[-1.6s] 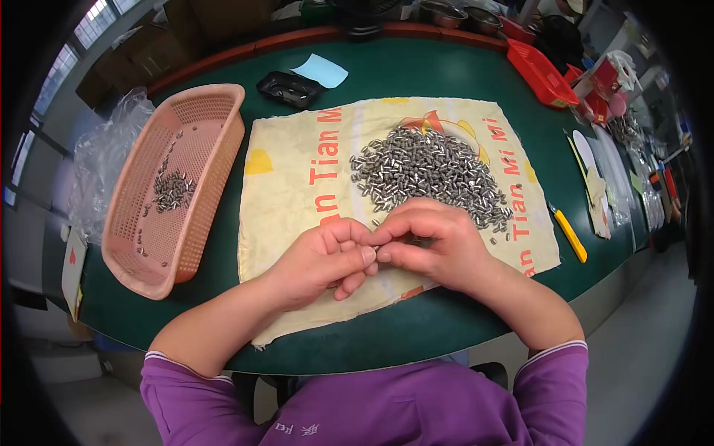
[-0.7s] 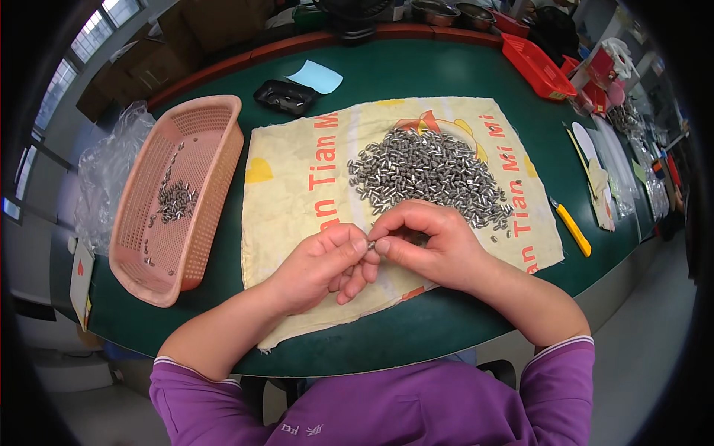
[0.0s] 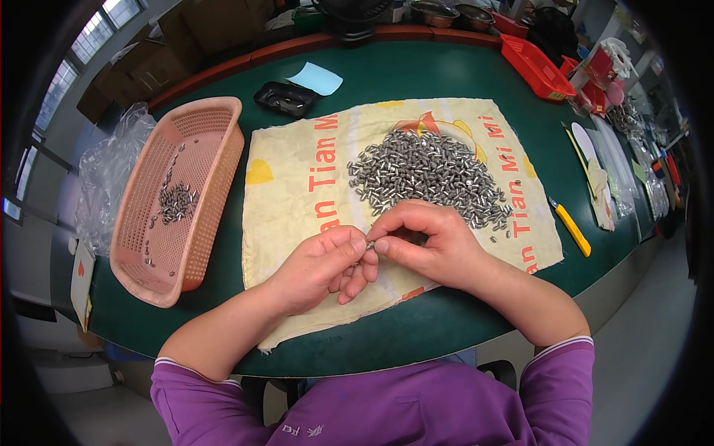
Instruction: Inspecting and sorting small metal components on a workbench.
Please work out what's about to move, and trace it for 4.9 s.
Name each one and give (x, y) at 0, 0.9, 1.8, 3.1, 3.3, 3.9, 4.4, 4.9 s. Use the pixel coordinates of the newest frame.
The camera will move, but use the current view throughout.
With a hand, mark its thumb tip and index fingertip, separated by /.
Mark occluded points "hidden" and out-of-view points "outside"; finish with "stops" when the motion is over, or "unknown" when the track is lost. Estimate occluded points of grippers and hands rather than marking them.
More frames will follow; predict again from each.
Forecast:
left hand: (356, 233)/(369, 258) (367, 251)/(365, 252) (370, 251)/(371, 245) (362, 236)/(368, 246) (362, 236)/(370, 249) (366, 243)/(366, 249) (371, 253)/(366, 250) (368, 251)/(369, 243)

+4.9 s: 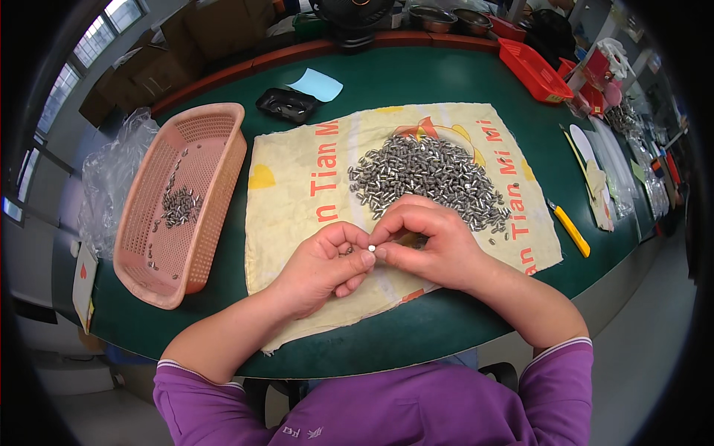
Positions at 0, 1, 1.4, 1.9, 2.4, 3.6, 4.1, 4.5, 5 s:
small metal cylinder: (371, 248) (337, 148) hidden hidden hidden hidden hidden hidden hidden
handful of small metal cylinders: (345, 251) hidden hidden (359, 244) (325, 226) (285, 254) (260, 219) (266, 230) (250, 236)
left hand: (369, 254)/(370, 246) (381, 245)/(391, 242) (377, 229)/(392, 239) (360, 212)/(381, 230) (326, 195)/(344, 212) (271, 222)/(300, 230) (246, 184)/(271, 194) (259, 197)/(281, 203) (237, 194)/(270, 206)
right hand: (379, 252)/(378, 239) (337, 156)/(340, 143) (302, 86)/(303, 75) (450, 387)/(432, 375) (400, 409)/(385, 397) (419, 398)/(412, 392) (423, 342)/(426, 332) (392, 424)/(388, 414) outside

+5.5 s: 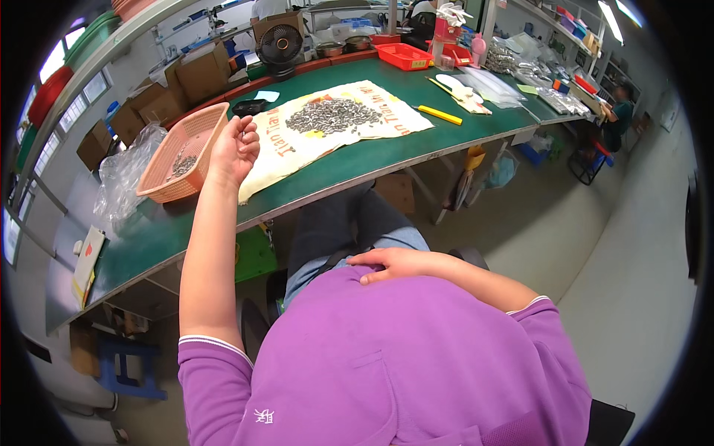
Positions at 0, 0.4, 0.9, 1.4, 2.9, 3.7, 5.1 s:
handful of small metal cylinders: (241, 136) (250, 136) (257, 140) (267, 133) (272, 134) stops
left hand: (236, 115)/(250, 118) (247, 115)/(260, 119) (255, 122)/(265, 128) (264, 118)/(275, 123) (270, 120)/(281, 124) stops
right hand: (361, 282)/(352, 266) (356, 281)/(348, 279) (315, 156)/(307, 150) (292, 135)/(292, 137) (310, 129)/(300, 133) (309, 138)/(300, 142) (310, 130)/(299, 130)

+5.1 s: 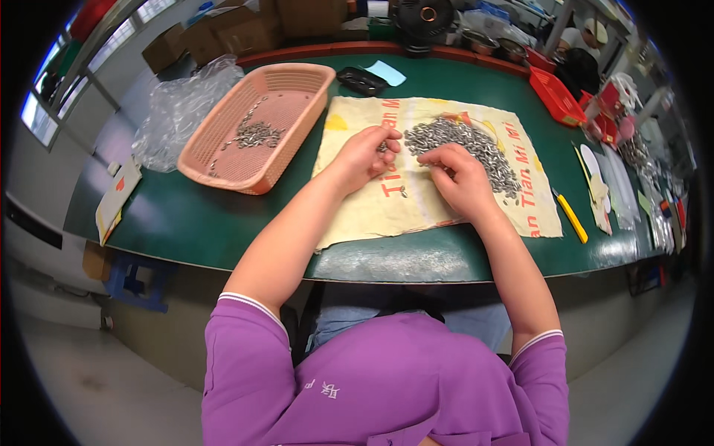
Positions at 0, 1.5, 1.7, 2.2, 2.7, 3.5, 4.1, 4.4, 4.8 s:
handful of small metal cylinders: (382, 147) hidden hidden hidden hidden hidden hidden hidden (372, 190)
left hand: (388, 127)/(397, 136) (395, 199)/(398, 192) (394, 202)/(396, 195) (386, 202)/(386, 196) (387, 205)/(387, 197) (384, 206)/(384, 198) (385, 207)/(385, 201) (390, 207)/(391, 198) (397, 197)/(394, 197)
right hand: (437, 169)/(424, 161) (416, 198)/(419, 193) (417, 198)/(418, 193) (418, 201)/(418, 197) (415, 206)/(418, 197) (418, 204)/(415, 198) (418, 202)/(415, 195) (414, 203)/(414, 193) (410, 197)/(410, 184)

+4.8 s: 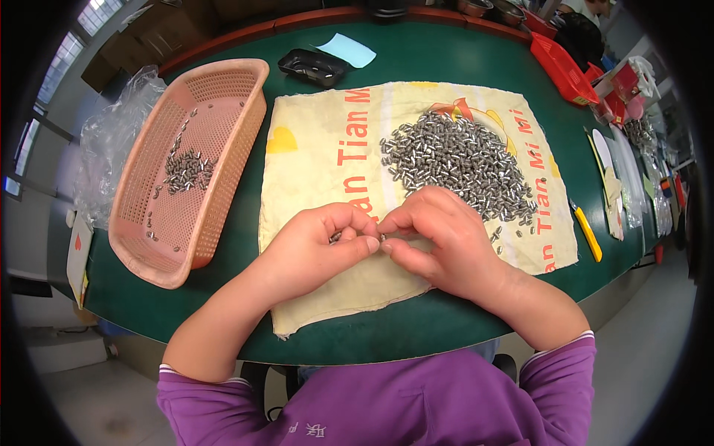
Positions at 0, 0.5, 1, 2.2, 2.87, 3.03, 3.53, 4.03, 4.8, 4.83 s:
yellow utility knife: (587, 232) (587, 232) (587, 232) (587, 232) (587, 232) (587, 232) (587, 232) (582, 222) (443, 225) (441, 228)
handful of small metal cylinders: (336, 236) (342, 230) hidden (351, 223) (352, 228) (352, 228) hidden hidden hidden hidden
small metal cylinder: (383, 237) (381, 232) (379, 231) (381, 231) (381, 229) (380, 229) (378, 224) (375, 221) (381, 220) (381, 220)
left hand: (371, 244)/(367, 241) (377, 233)/(378, 237) (376, 228)/(379, 236) (372, 226)/(377, 225) (375, 230)/(378, 231) (375, 229)/(378, 232) (371, 223)/(370, 231) (372, 220)/(367, 229) (380, 221)/(381, 234) (380, 222)/(380, 234)
right hand: (389, 245)/(387, 231) (386, 242)/(384, 221) (385, 239)/(385, 222) (395, 237)/(393, 222) (389, 240)/(390, 218) (388, 240)/(390, 219) (387, 235)/(388, 210) (580, 210)/(584, 197) (423, 228)/(393, 205) (422, 231)/(391, 207)

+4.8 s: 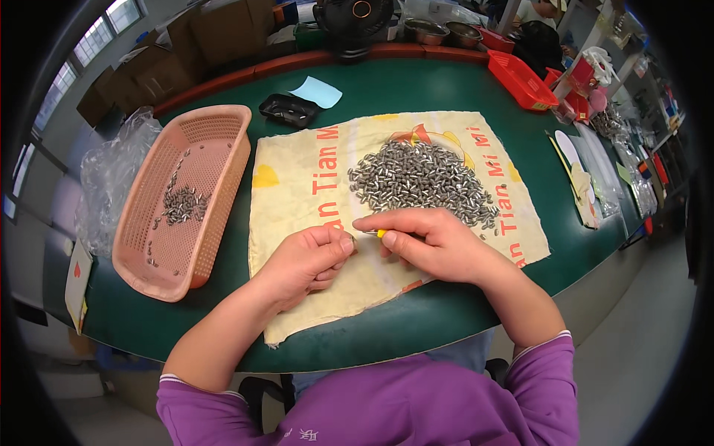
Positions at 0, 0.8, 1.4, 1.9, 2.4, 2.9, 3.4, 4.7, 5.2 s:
yellow utility knife: (402, 236) (397, 231) (394, 240) (396, 243) (394, 241) (397, 241) (414, 209) (548, 206) (548, 206)
handful of small metal cylinders: hidden hidden hidden hidden (325, 246) (325, 247) (326, 246) (341, 239) (335, 247)
left hand: (351, 238)/(353, 249) (347, 243)/(352, 247) (350, 243)/(354, 249) (348, 242)/(351, 251) (348, 241)/(352, 249) (349, 241)/(354, 250) (348, 246)/(349, 247) (341, 237)/(350, 239) (357, 252)/(359, 248)
right hand: (386, 241)/(358, 224) (384, 237)/(358, 220) (381, 244)/(354, 229) (381, 250)/(353, 235) (381, 251)/(356, 235) (381, 250)/(353, 234) (401, 206)/(382, 189) (380, 220)/(382, 213) (362, 246)/(355, 241)

